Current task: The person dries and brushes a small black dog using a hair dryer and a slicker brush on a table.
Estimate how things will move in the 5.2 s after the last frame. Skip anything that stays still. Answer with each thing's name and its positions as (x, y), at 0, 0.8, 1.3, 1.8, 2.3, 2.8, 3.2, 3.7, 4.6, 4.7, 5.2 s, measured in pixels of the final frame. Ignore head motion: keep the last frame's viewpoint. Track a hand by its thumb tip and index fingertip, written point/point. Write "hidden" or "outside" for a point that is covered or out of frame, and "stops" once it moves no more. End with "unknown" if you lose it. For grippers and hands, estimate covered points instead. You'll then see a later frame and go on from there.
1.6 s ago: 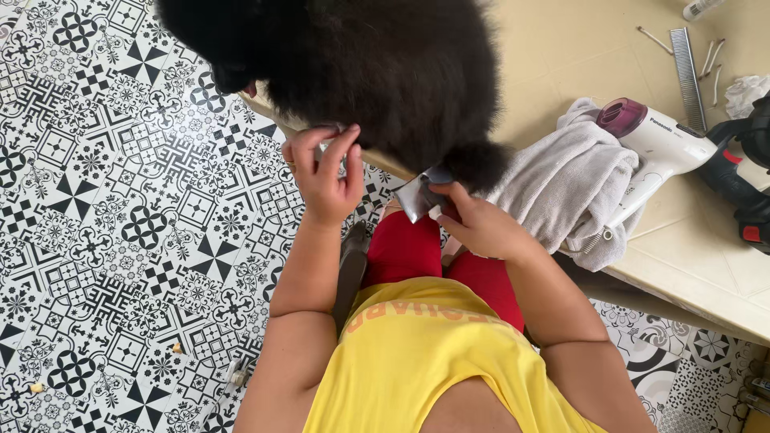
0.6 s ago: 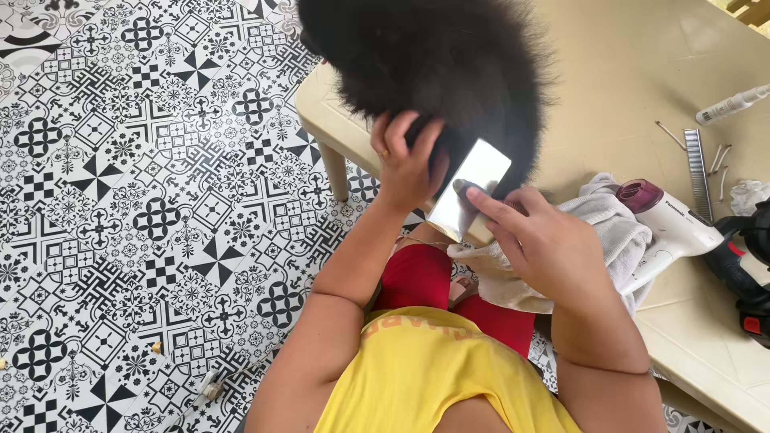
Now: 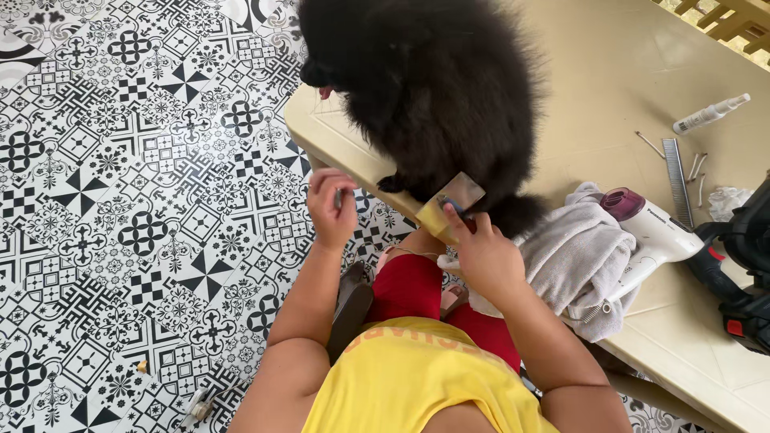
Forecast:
slicker brush: (451, 207) (502, 177) outside (542, 180) (481, 82) (571, 233) (613, 243) (526, 228) (541, 213) (545, 204) (609, 218)
small black dog: (433, 96) (433, 96) (423, 90) (432, 85) (411, 65) (406, 84) (397, 76) (412, 93) (448, 105) (433, 102) (436, 117)
left hand: (354, 182)/(356, 182) (354, 162)/(350, 148) (426, 147)/(415, 123) (433, 166)/(424, 141) (435, 186)/(441, 170) (489, 201)/(516, 180) (510, 210)/(526, 190) (523, 223)/(539, 174) (509, 205)/(535, 182) (499, 190)/(527, 166) (499, 203)/(513, 192)
right hand: (463, 240)/(447, 201) (521, 204)/(510, 169) (466, 33)/outside (561, 202)/(547, 174) (488, 133)/(495, 86) (578, 263)/(583, 230) (617, 271)/(589, 247) (517, 249)/(508, 231) (534, 230)/(524, 214) (532, 223)/(522, 210) (589, 253)/(589, 226)

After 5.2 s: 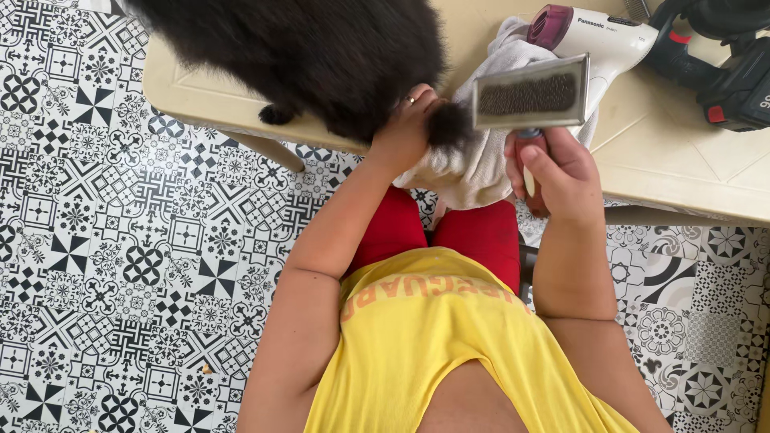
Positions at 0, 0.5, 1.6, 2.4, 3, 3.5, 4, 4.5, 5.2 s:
slicker brush: (529, 106) (415, 191) (481, 218) (470, 165) (263, 59) (324, 122) (194, 44) (246, 74) (283, 135)
small black dog: (319, 54) (303, 63) (306, 63) (285, 52) outside outside outside outside outside
left hand: (429, 125)/(439, 106) (432, 116)/(431, 96) (449, 133)/(446, 106) (394, 121)/(405, 96) (304, 67)/(263, 33) (340, 152)/(317, 128) (206, 72)/(186, 49) (245, 92)/(226, 62) (300, 153)/(280, 127)
right hand: (517, 155)/(512, 122) (436, 225)/(427, 179) (499, 236)/(482, 194) (495, 197)/(474, 160) (324, 134)/(279, 88) (348, 177)/(323, 143) (305, 31)/outside (353, 36)/outside (358, 26)/outside

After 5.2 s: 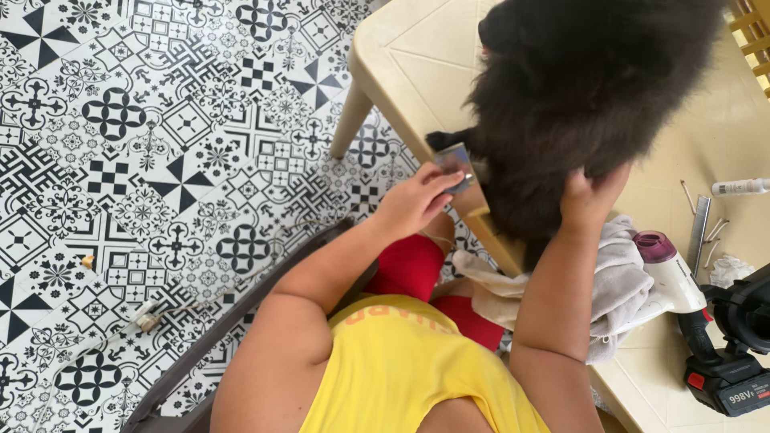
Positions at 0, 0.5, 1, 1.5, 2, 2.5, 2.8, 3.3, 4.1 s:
slicker brush: (457, 174) (519, 43) (458, 29) (473, 124) (533, 72) (454, 79) (542, 53) (495, 13) (519, 63)
small black dog: (577, 102) (610, 94) (617, 85) (624, 99) (621, 106) (604, 111) (614, 111) (611, 108) (607, 104)
left hand: (454, 195)/(465, 170) (498, 68)/(511, 31) (444, 37)/(458, 14) (454, 127)/(477, 108) (512, 96)/(538, 55) (440, 100)/(452, 67) (528, 66)/(558, 36) (473, 46)/(487, 5) (485, 90)/(512, 43)
right hand: (571, 155)/(607, 125) (576, 173)/(625, 140) (569, 179)/(619, 149) (568, 188)/(614, 158) (575, 185)/(615, 156) (580, 180)/(614, 156) (575, 187)/(621, 160) (568, 193)/(602, 159) (564, 182)/(610, 158)

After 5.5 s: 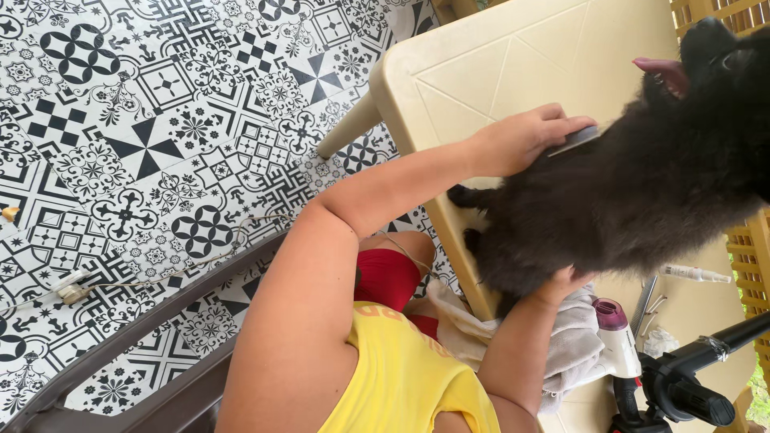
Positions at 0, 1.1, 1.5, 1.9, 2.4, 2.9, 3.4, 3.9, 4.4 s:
slicker brush: (575, 140) (526, 187) (553, 216) (542, 126) (499, 163) (505, 206) (528, 181) (549, 167) (471, 187)
small black dog: (614, 192) (606, 173) (596, 172) (593, 173) (603, 170) stops
left hand: (551, 142)/(590, 118) (506, 200)/(532, 169) (536, 231)/(560, 205) (529, 157)/(543, 124) (492, 180)/(503, 150) (492, 208)/(511, 191) (514, 187)/(532, 170) (536, 173)/(557, 153) (459, 196)/(473, 196)
right hand: (573, 250)/(587, 231) (556, 241)/(600, 228) (552, 239)/(606, 228) (555, 242)/(605, 230) stops

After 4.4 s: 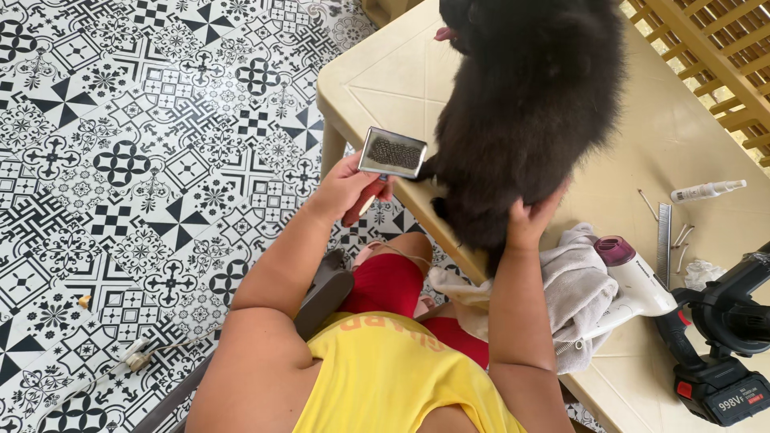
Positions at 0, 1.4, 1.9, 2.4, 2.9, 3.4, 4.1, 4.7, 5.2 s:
slicker brush: (389, 160) (479, 226) (474, 73) (473, 242) (466, 185) (620, 93) (530, 204) (554, 94) (506, 291)
small black dog: (529, 108) (473, 120) (481, 124) (484, 127) (455, 116) (479, 122) (470, 112) (465, 117) (469, 108)
left hand: (381, 172)/(394, 168) (394, 73)/(408, 59) (424, 68)/(428, 38) (421, 64)/(437, 47) (416, 73)/(430, 57) (451, 96)/(440, 59) (461, 113)/(456, 83) (454, 156)/(434, 109) (442, 155)/(430, 122)
right hand: (514, 191)/(560, 164) (489, 270)/(484, 238) (476, 142)/(487, 96) (495, 288)/(496, 248) (474, 244)/(472, 195) (598, 108)/(620, 78) (532, 243)/(531, 208) (549, 148)/(565, 122) (544, 309)/(534, 272)

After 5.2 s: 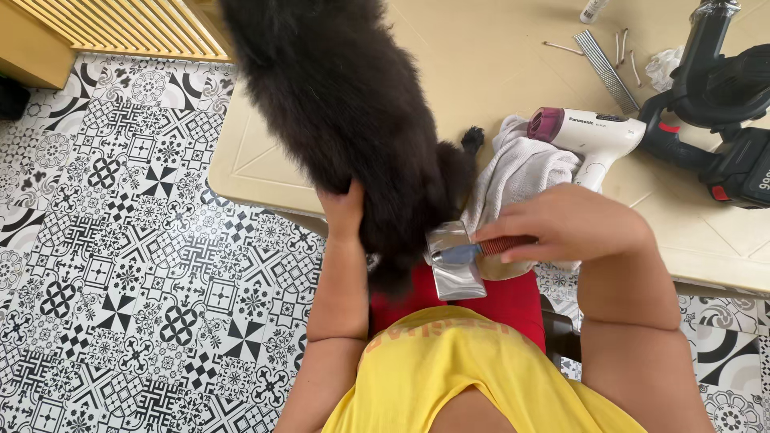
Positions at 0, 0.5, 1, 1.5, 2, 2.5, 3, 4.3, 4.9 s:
slicker brush: (457, 256) (377, 86) (436, 72) (400, 112) (459, 242) (389, 79) (457, 230) (454, 171) (440, 229)
small black dog: (349, 120) (345, 143) (338, 125) (345, 141) (365, 127) (355, 130) (385, 126) (358, 127) (397, 125)
left hand: (359, 171)/(333, 154) (363, 172)/(328, 148) (345, 159)/(312, 131) (355, 156)/(320, 128) (353, 155)/(325, 129) (342, 149)/(320, 128) (358, 140)/(321, 115) (390, 178)/(339, 137) (370, 154)/(348, 126)
right hand: (501, 248)/(471, 222) (403, 105)/(393, 91) (470, 105)/(454, 84) (430, 134)/(422, 119) (501, 257)/(484, 227) (415, 101)/(404, 92) (490, 261)/(483, 232) (450, 169)/(443, 167) (443, 259)/(458, 236)

